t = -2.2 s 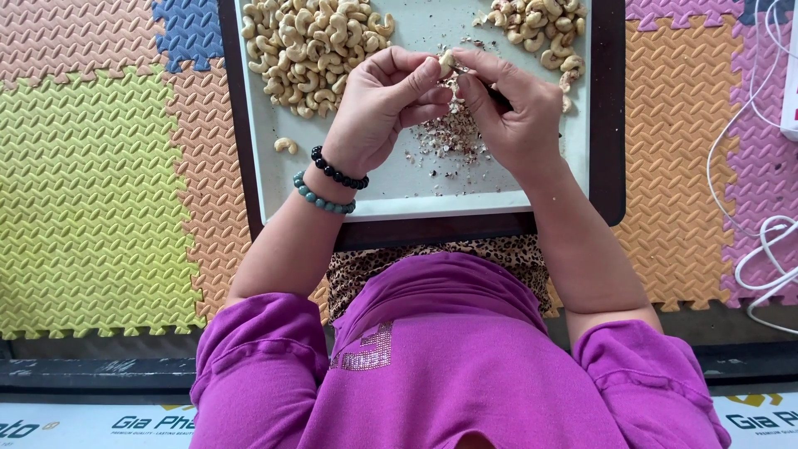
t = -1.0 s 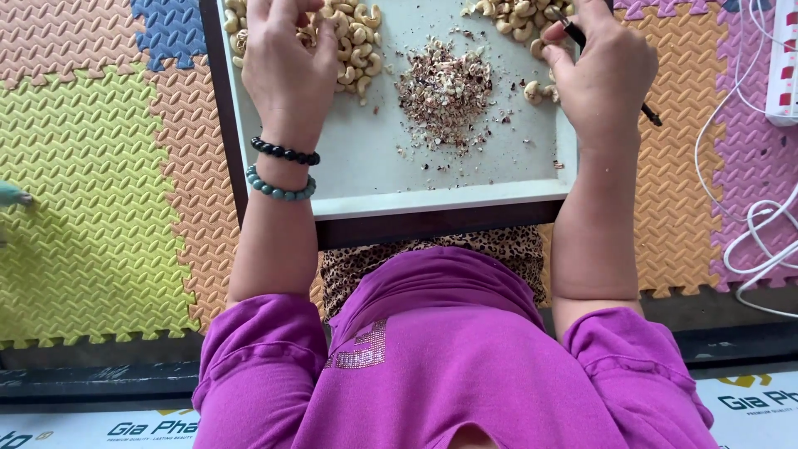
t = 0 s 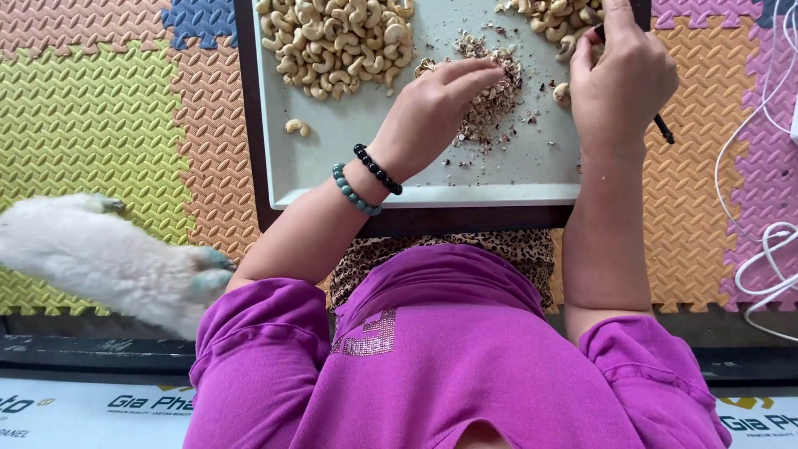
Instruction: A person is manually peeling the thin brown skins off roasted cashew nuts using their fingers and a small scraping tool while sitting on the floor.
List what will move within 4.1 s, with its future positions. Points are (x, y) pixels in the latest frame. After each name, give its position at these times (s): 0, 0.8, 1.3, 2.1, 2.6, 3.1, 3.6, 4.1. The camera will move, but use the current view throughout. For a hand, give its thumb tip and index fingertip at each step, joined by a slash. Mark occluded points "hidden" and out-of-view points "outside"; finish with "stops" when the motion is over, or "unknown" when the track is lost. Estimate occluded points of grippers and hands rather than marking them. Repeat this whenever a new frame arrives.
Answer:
small black scraping knife: (623, 77) (542, 76) (528, 93) stops
left hand: (470, 95)/(500, 70) (473, 73)/(484, 43) (466, 62)/(472, 24) (469, 70)/(466, 47) (460, 58)/(467, 25) (458, 58)/(466, 32) (455, 56)/(464, 30) (458, 59)/(470, 35)
right hand: (601, 36)/outside (486, 64)/(517, 10) (488, 76)/(487, 41) (486, 72)/(480, 53) (490, 73)/(491, 33) (480, 77)/(483, 47) (485, 71)/(486, 44) (488, 66)/(489, 49)

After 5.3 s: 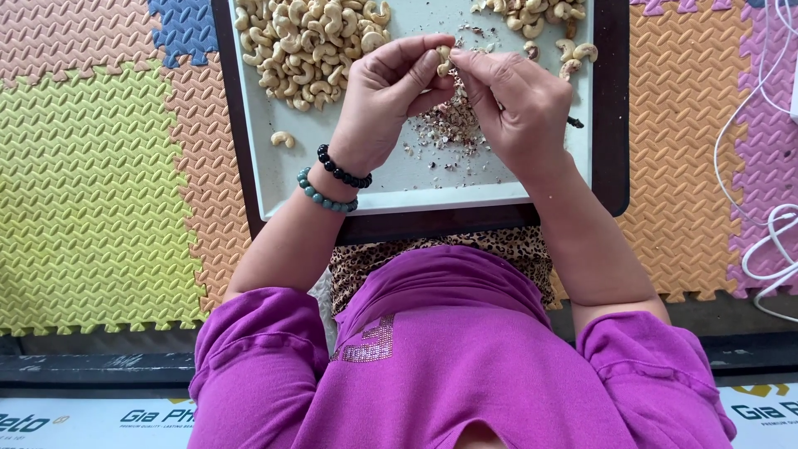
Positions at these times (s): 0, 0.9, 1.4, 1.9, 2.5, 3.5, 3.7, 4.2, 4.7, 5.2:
left hand: (434, 63)/(445, 40) (448, 80)/(433, 57) (439, 68)/(439, 36) (450, 76)/(444, 46) (418, 51)/(437, 59) (435, 63)/(454, 72) (425, 53)/(439, 65) (440, 67)/(441, 30) (459, 92)/(454, 47) (452, 82)/(458, 40)
right hand: (459, 68)/(456, 54) (454, 75)/(465, 36) (476, 55)/(471, 30) (464, 58)/(462, 39) (464, 72)/(462, 44) (468, 65)/(462, 48) (476, 59)/(477, 32) (465, 68)/(463, 43) (469, 68)/(466, 53) (464, 73)/(462, 54)

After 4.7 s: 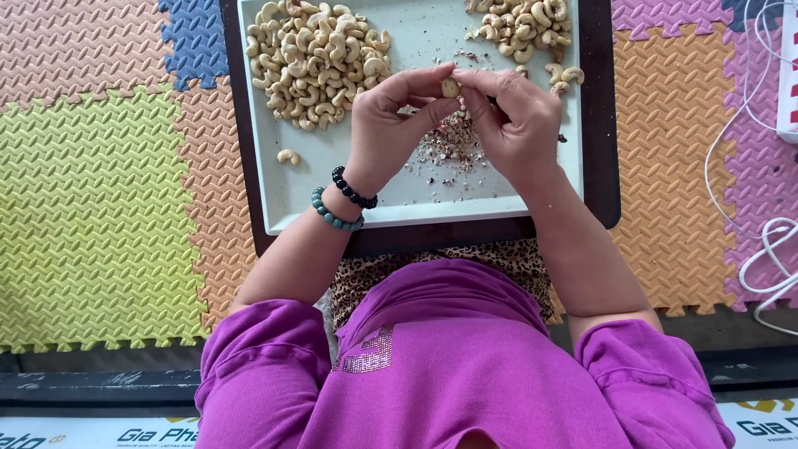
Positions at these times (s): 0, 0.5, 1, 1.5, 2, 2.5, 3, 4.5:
small black scraping knife: (501, 111) (503, 111) (504, 112) (507, 107) (509, 113) (612, 68) (620, 91) (501, 104)
left hand: (454, 110)/(448, 69) (447, 101)/(452, 64) (442, 103)/(452, 69) (438, 101)/(448, 76) (447, 105)/(455, 80) (323, 59)/(318, 40) (409, 65)/(417, 51) (440, 87)/(442, 61)
right hand: (462, 89)/(460, 75) (458, 93)/(456, 76) (460, 93)/(457, 77) (461, 83)/(454, 69) (460, 86)/(455, 74) (579, 36)/outside (582, 82)/(601, 9) (457, 72)/(453, 50)

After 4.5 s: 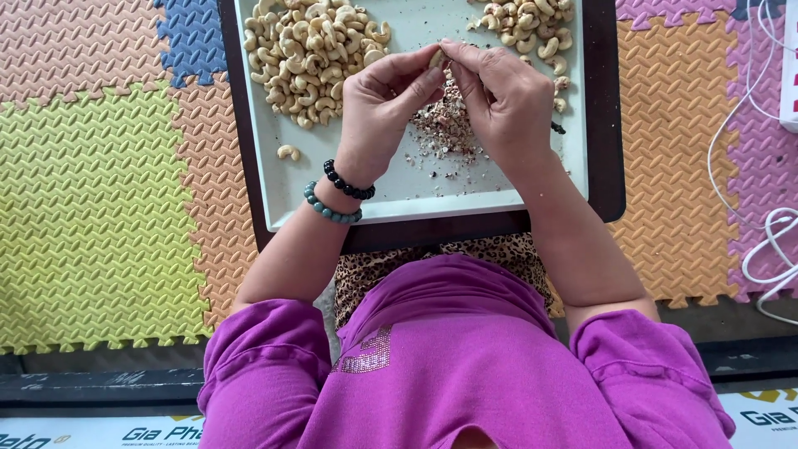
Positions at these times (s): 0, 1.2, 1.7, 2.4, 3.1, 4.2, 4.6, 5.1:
left hand: (434, 79)/(436, 52) (437, 83)/(434, 52) (434, 79)/(433, 46) (429, 74)/(431, 47) (415, 60)/(422, 37) (421, 66)/(434, 44) (428, 75)/(437, 49) (421, 67)/(436, 47)

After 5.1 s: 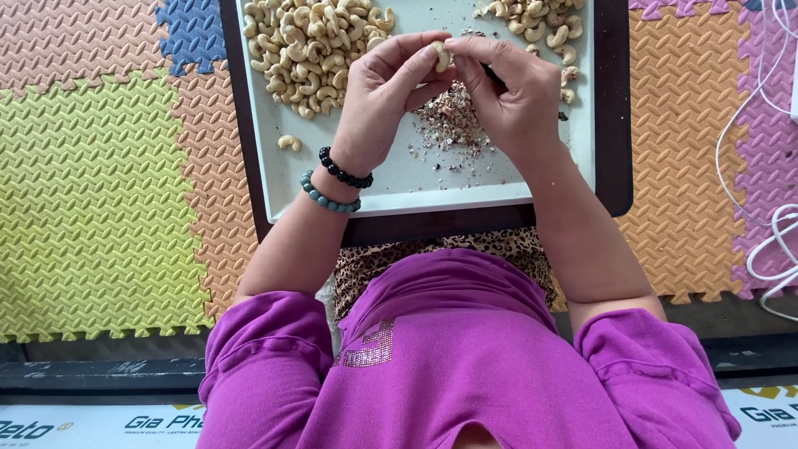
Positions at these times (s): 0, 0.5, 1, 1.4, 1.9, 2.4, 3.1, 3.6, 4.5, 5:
small black scraping knife: (496, 80) (499, 80) (499, 83) (495, 87) (621, 43) (588, 69) (516, 77) (498, 83) stops
left hand: (428, 56)/(444, 36) (422, 53)/(424, 60) (421, 60)/(429, 29) (429, 63)/(435, 31) (350, 12)/outside (430, 57)/(443, 39) (431, 64)/(440, 31) (428, 60)/(438, 32) (426, 62)/(439, 36) (421, 59)/(435, 30)
right hand: (457, 60)/(451, 43) (453, 63)/(452, 38) (452, 67)/(456, 34) (443, 77)/(450, 42) (584, 2)/(598, 5) (524, 51)/(550, 11) (479, 53)/(468, 24) (451, 68)/(456, 36) (450, 74)/(452, 46) (456, 76)/(452, 47)

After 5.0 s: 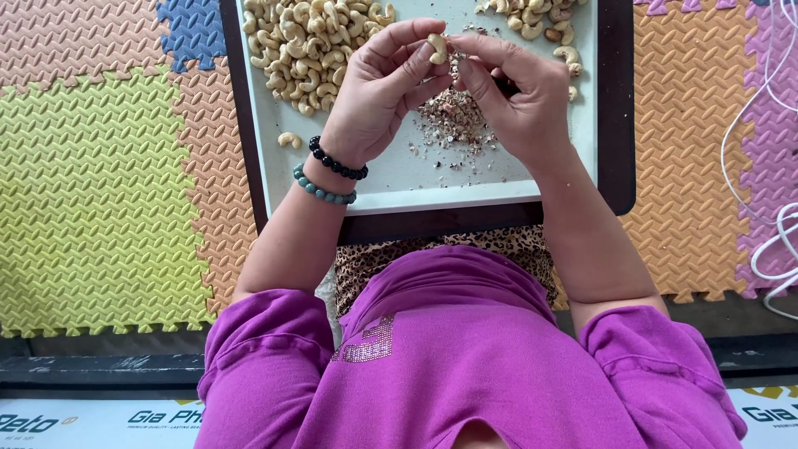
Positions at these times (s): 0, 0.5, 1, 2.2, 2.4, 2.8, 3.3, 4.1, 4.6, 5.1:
small black scraping knife: (504, 84) (500, 84) (508, 78) (507, 80) (509, 77) (501, 78) (503, 80) (639, 43) (572, 65) (520, 68)
cashew nut: hidden hidden hidden hidden hidden hidden hidden (514, 68) (510, 64) (462, 74)
left hand: (422, 55)/(436, 24) (422, 55)/(436, 28) (428, 58)/(435, 40) (435, 63)/(436, 50) (434, 55)/(437, 49) (423, 53)/(435, 42) (425, 54)/(438, 43) (337, 8)/(336, 11) (443, 62)/(449, 45) (456, 76)/(466, 65)
right hand: (457, 71)/(453, 42) (453, 63)/(448, 48) (460, 60)/(459, 31) (462, 57)/(464, 30) (466, 47)/(463, 27) (460, 54)/(459, 28) (461, 55)/(461, 31) (603, 10)/(609, 13) (524, 61)/outside (460, 77)/outside

